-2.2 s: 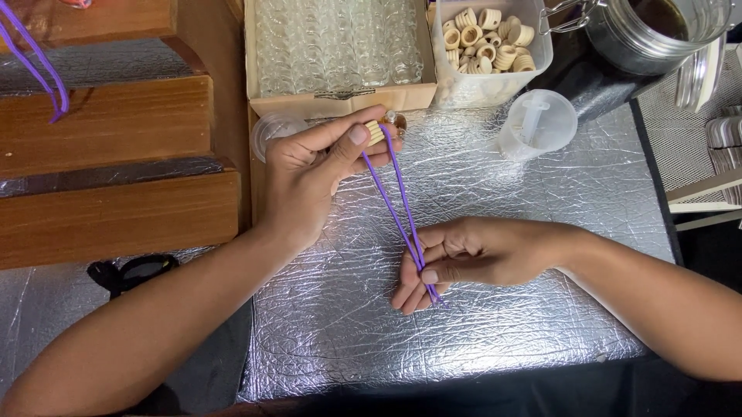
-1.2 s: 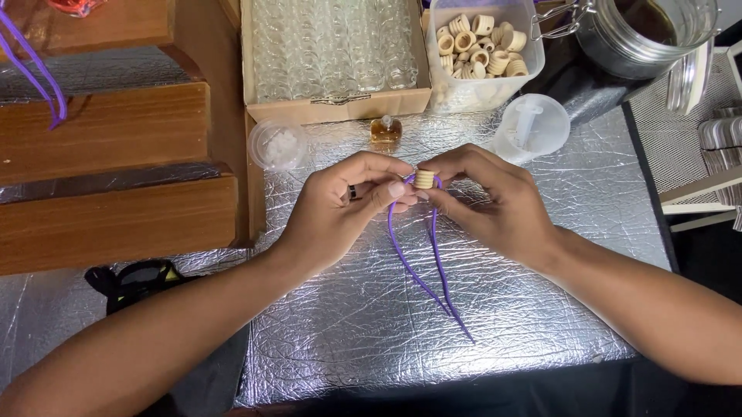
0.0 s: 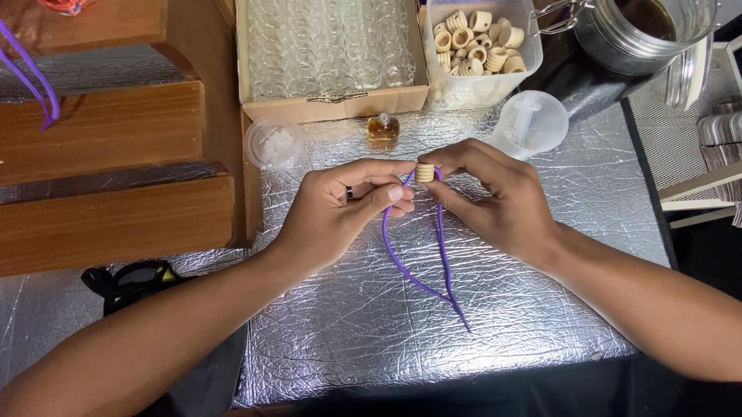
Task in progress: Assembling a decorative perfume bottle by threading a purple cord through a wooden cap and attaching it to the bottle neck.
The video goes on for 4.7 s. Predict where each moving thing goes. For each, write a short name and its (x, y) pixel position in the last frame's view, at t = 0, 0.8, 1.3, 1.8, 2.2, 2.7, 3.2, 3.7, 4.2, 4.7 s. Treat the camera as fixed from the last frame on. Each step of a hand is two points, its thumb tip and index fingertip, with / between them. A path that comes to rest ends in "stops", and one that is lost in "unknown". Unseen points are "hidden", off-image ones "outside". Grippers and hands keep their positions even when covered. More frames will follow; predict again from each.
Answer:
purple cord: (439, 227) (442, 226) (444, 226) (454, 260) (455, 251) (411, 204) (398, 203) stops
ribbed wooden cap: (425, 173) (426, 172) (426, 172) (409, 200) (416, 202) (375, 144) (361, 130) (359, 128) (361, 125) (358, 121)
left hand: (400, 199)/(411, 163) (400, 199)/(414, 165) (401, 200)/(414, 164) (412, 214)/(414, 168) (412, 215)/(425, 191) (373, 148)/(378, 126) (361, 136)/(367, 114) (357, 135)/(363, 106) (355, 127)/(361, 111) (352, 125)/(355, 104)
right hand: (426, 191)/(425, 163) (428, 190)/(427, 162) (429, 190)/(428, 163) (422, 220)/(426, 171) (437, 181)/(374, 191) (416, 220)/(408, 247) (425, 292)/(404, 291) (429, 300)/(393, 293) stops

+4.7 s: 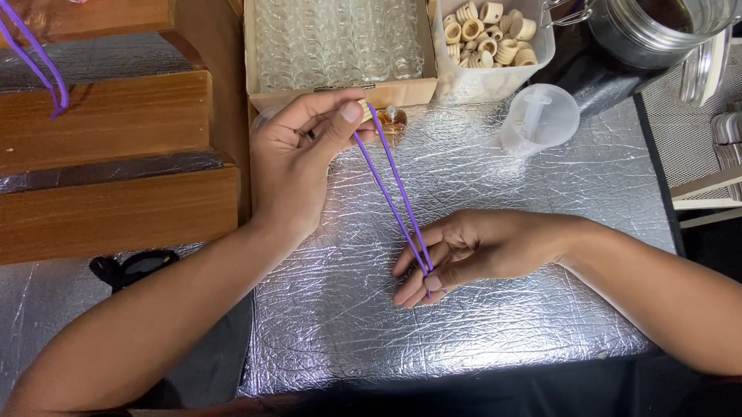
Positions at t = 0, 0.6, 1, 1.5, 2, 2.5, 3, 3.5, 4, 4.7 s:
purple cord: (400, 190) (434, 243) (441, 248) (439, 246) (425, 172) (425, 162) (418, 164) (421, 160) stops
ribbed wooden cap: (363, 111) (416, 190) (406, 185) (403, 174) (391, 153) (388, 141) (387, 137) (387, 144) stops
left hand: (357, 115)/(360, 94) (411, 192)/(424, 166) (401, 191)/(414, 175) (410, 234)/(412, 241) (401, 246)/(408, 260) (401, 234)/(405, 243) (392, 170)/(407, 168) (402, 184)/(409, 178) (404, 188)/(412, 179) (403, 198)/(411, 199)
right hand: (432, 290)/(393, 281) (436, 267)/(390, 240) (431, 188)/(427, 184) (426, 270)/(417, 257) (428, 256)/(421, 254) (424, 249)/(420, 243) (431, 183)/(426, 177) (424, 190)/(426, 190) (419, 195)/(421, 193) (419, 197)/(415, 191)

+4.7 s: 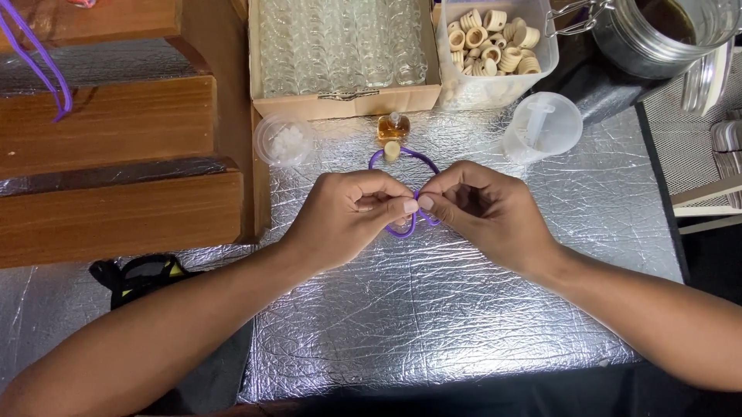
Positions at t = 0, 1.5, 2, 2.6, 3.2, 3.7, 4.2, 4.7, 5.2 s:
purple cord: (430, 166) (425, 167) (424, 169) (422, 167) (428, 160) (430, 168) (430, 184) stops
left hand: (407, 205)/(415, 206) (411, 220)/(412, 218) (412, 211)/(427, 213) (408, 208)/(415, 213) (401, 184)/(417, 186) (398, 167)/(408, 169) (403, 185)/(411, 178) (403, 182)/(412, 179) (401, 174)/(409, 177)
right hand: (423, 204)/(419, 198) (418, 202)/(409, 200) (423, 193)/(420, 192) (429, 195)/(429, 198) (439, 185)/(438, 185) (569, 117)/(569, 117) (465, 66)/(463, 62) (460, 69)/(477, 69) (455, 164)/(450, 139)

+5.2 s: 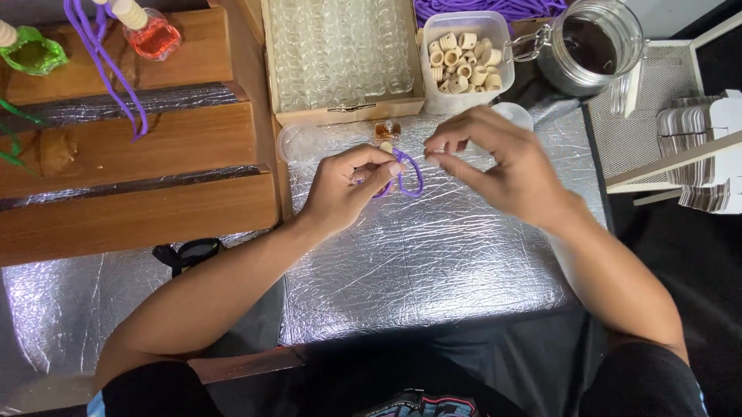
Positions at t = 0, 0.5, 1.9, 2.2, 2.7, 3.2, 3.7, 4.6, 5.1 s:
purple cord: (417, 175) (402, 175) (412, 187) (414, 187) (419, 172) (413, 158) (412, 156) (413, 175) (411, 152)
small wooden bead: (428, 153) (416, 156) (410, 163) (409, 166) (408, 171) (409, 176) (409, 177) hidden hidden
left hand: (397, 171)/(402, 171) (396, 166)/(401, 166) (400, 178)/(403, 183) (395, 178)/(400, 184) (397, 177)/(401, 182) (398, 182)/(400, 187) (403, 180)/(410, 171) (400, 185)/(406, 184) (403, 186)/(407, 184)
right hand: (434, 165)/(430, 149) (424, 151)/(413, 151) (415, 173)/(422, 156) (413, 173)/(420, 157) (424, 160)/(419, 152) (417, 165)/(414, 170) (415, 171)/(413, 173) (430, 154)/(418, 158) (412, 172)/(405, 171)

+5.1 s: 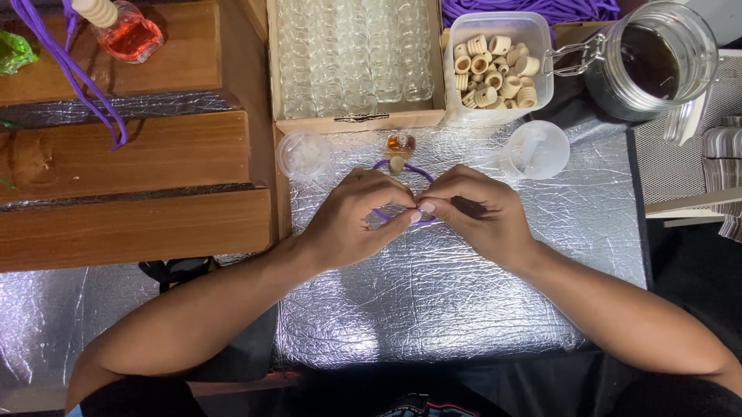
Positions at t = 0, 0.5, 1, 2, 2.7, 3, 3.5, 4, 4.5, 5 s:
purple cord: (424, 177) (428, 196) (428, 194) (403, 203) (411, 218) (412, 220) (425, 223) (427, 226) (420, 257) (425, 254)
ribbed wooden cap: (397, 164) (397, 164) (397, 164) (397, 164) (402, 165) (406, 167) (428, 168) (442, 167) (410, 202) (410, 193)
small wooden bead: hidden hidden hidden (401, 202) (411, 207) (415, 211) (428, 190) (432, 189) (425, 198) (417, 208)
left hand: (413, 214)/(417, 213) (413, 217)/(419, 212) (409, 207)/(409, 203) (415, 207)/(416, 238) (423, 232)/(426, 243) (422, 236)/(424, 247) (425, 246)/(426, 257) (426, 257)/(423, 266) (412, 212)/(412, 196) (408, 205)/(414, 171)
right hand: (424, 200)/(415, 199) (433, 195)/(425, 195) (450, 188)/(443, 186) (415, 263)/(405, 269) (423, 210)/(418, 225) (421, 216)/(418, 222) (435, 192)/(428, 200) (434, 191)/(432, 192) (412, 227)/(414, 221) (417, 221)/(418, 214)

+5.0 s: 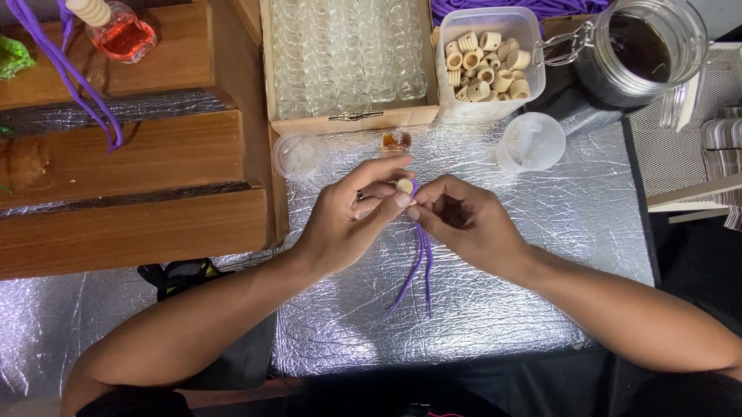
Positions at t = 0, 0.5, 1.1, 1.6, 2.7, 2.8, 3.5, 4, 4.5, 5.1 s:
ribbed wooden cap: (405, 186) (417, 178) (416, 177) (418, 182) (426, 178) (426, 177) (425, 180) (425, 177) (408, 196) (411, 189)
left hand: (402, 198)/(407, 164) (415, 223)/(415, 217) (413, 223)/(415, 216) (418, 231)/(416, 225) (416, 225)/(418, 236) (417, 225)/(419, 229) (417, 226)/(417, 226) (417, 220)/(423, 230) (409, 192)/(418, 182) (394, 182)/(411, 171)
right hand: (414, 217)/(414, 209) (422, 208)/(421, 199) (419, 207)/(417, 199) (412, 206)/(413, 202) (424, 197)/(421, 193) (423, 196)/(421, 192) (421, 199)/(419, 195) (424, 196)/(421, 192) (411, 214)/(408, 206) (417, 210)/(415, 202)

